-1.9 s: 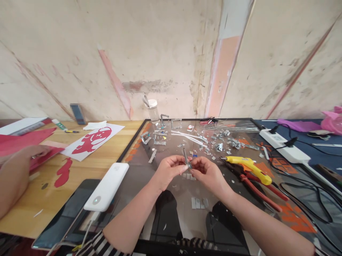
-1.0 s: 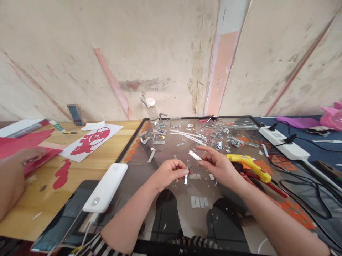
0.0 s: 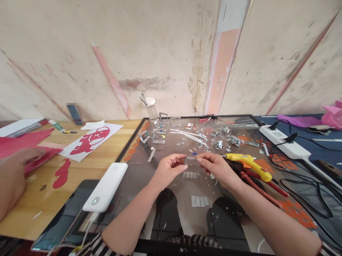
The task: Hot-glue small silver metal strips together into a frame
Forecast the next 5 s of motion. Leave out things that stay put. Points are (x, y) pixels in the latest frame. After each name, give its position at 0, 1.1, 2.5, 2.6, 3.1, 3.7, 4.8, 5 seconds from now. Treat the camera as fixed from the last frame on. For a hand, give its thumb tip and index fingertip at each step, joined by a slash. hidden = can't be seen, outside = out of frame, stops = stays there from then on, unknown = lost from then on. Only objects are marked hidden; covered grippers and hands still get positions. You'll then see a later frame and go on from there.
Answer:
silver metal strip: (185, 162) (185, 164) (180, 183) (180, 184) (179, 185) (180, 178) (174, 157) (179, 172)
silver metal strip: (191, 158) (190, 163) (192, 171) (191, 173) (191, 169) (191, 168) (195, 163) (202, 151)
left hand: (187, 166)/(187, 158) (187, 166)/(187, 164) (185, 173)/(183, 172) (184, 173)/(183, 173) (184, 174)/(182, 174) (182, 169)/(181, 167) (175, 159)/(176, 157) (186, 178)/(186, 171)
right hand: (196, 159)/(195, 161) (195, 166)/(191, 165) (203, 173)/(200, 176) (202, 173)/(199, 176) (201, 169)/(197, 171) (200, 168)/(197, 169) (200, 163)/(201, 163) (207, 154)/(206, 152)

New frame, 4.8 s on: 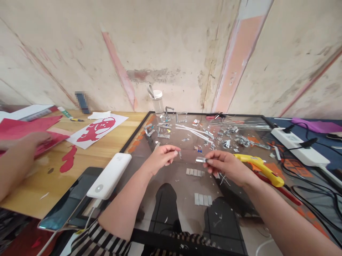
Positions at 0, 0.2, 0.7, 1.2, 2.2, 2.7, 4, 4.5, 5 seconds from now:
silver metal strip: (179, 152) (183, 168) (188, 184) (185, 167) (183, 167) (186, 168) (184, 168) (186, 169) (187, 171)
silver metal strip: (201, 160) (209, 148) (204, 155) (199, 166) (198, 167) (197, 169) (200, 171) stops
yellow hot glue gun: (256, 164) (256, 164) (256, 164) (256, 164) (256, 164) (256, 164) (255, 161) (265, 132) (222, 156)
row of short silver metal pieces: (196, 173) (196, 173) (201, 191) (199, 197) stops
left hand: (180, 154)/(181, 152) (190, 174)/(190, 167) (193, 194)/(194, 189) (187, 168)/(191, 168) (185, 171)/(187, 167) (187, 168)/(189, 165) (187, 167)/(187, 166) (189, 175)/(186, 168) (185, 172)/(185, 172)
right hand: (207, 161)/(207, 160) (215, 152)/(214, 150) (209, 157)/(208, 155) (204, 168)/(200, 169) (204, 164)/(201, 166) (202, 170)/(201, 170) (260, 171)/(261, 167) (249, 150)/(253, 146) (226, 168)/(221, 163)

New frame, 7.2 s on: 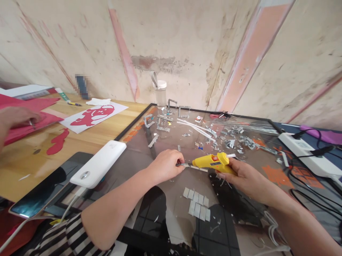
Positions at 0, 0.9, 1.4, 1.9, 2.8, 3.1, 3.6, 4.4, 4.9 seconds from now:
silver metal strip: (185, 165) (184, 160) (184, 157) (184, 158) (184, 153) (185, 154) (184, 153) (186, 156) (183, 160)
yellow hot glue gun: (215, 163) (218, 157) (218, 156) (219, 155) (219, 155) (220, 155) (220, 155) (222, 155) (219, 163)
left hand: (183, 166)/(182, 166) (183, 160)/(183, 162) (182, 157)/(182, 159) (183, 158)/(183, 159) (182, 154)/(182, 155) (182, 155)/(183, 155) (183, 153)/(182, 155) (184, 158)/(184, 158) (181, 162)/(181, 163)
right hand: (220, 173)/(217, 171) (221, 169)/(217, 163) (221, 168)/(217, 162) (221, 168)/(217, 162) (222, 167)/(217, 160) (222, 167)/(218, 161) (223, 168)/(218, 161) (224, 166)/(221, 159) (226, 173)/(224, 172)

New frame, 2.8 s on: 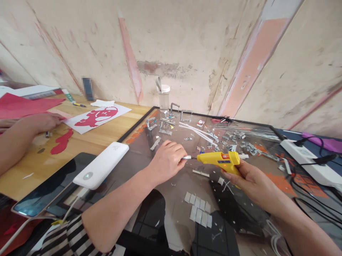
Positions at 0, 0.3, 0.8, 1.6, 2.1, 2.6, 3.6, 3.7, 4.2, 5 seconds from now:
silver metal strip: (186, 157) (187, 158) (187, 157) (188, 160) (185, 164) (184, 166) (184, 166) (184, 166) (184, 166) (192, 168)
yellow hot glue gun: (222, 160) (222, 160) (222, 160) (224, 160) (221, 168) (219, 168) stops
left hand: (184, 158)/(184, 159) (185, 158)/(185, 159) (185, 157)/(185, 159) (186, 162)/(186, 162) (183, 166)/(183, 166) (182, 167)/(182, 168) (181, 167)/(182, 168) (182, 167)/(182, 168) (181, 167)/(181, 168) (196, 173)/(196, 170)
right hand: (224, 172)/(220, 165) (224, 172)/(220, 166) (225, 173)/(220, 166) (227, 171)/(223, 164) (229, 179)/(227, 177) (226, 179)/(227, 180) stops

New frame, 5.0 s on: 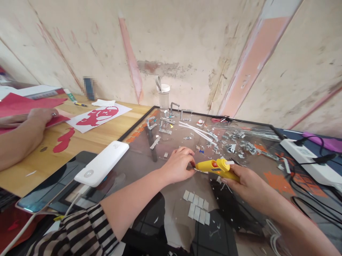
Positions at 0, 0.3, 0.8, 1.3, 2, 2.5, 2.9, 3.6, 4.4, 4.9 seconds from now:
silver metal strip: (191, 166) (190, 167) (189, 166) (189, 166) (189, 166) (187, 165) (184, 165) (183, 166) (189, 165) (191, 166)
silver metal strip: (201, 171) (201, 171) (201, 171) (201, 171) (201, 171) (201, 171) (201, 171) (201, 171) (201, 164) (199, 165)
yellow hot glue gun: (216, 167) (216, 167) (216, 167) (216, 167) (217, 166) (263, 156) (268, 161) (275, 167) stops
left hand: (195, 172)/(195, 169) (193, 171)/(193, 168) (191, 171)/(192, 167) (190, 171)/(192, 167) (190, 170)/(192, 167) (189, 169)/(192, 162) (181, 166)/(182, 157) (174, 168)/(175, 160) (185, 170)/(185, 168) (189, 171)/(187, 170)
right hand: (225, 178)/(226, 179) (224, 177)/(224, 179) (224, 176)/(224, 179) (225, 177)/(224, 178) (225, 177)/(222, 176) (262, 164)/(271, 173) unknown

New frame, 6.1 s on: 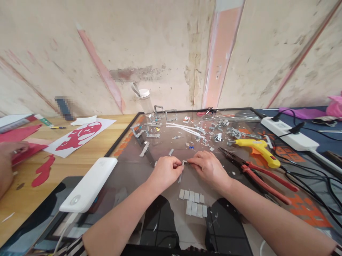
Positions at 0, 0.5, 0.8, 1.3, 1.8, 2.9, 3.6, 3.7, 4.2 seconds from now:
left hand: (182, 167)/(183, 170) (183, 167)/(183, 170) (178, 163)/(180, 160) (181, 166)/(181, 160) (177, 164)/(181, 159) (176, 167)/(178, 170) (183, 172)/(180, 178) stops
right hand: (194, 163)/(187, 163) (194, 163)/(187, 162) (207, 154)/(200, 153) (202, 164)/(194, 160) (198, 163)/(187, 159) (200, 165)/(190, 160) (201, 164)/(188, 162) (201, 164)/(188, 162) (201, 159)/(191, 154)

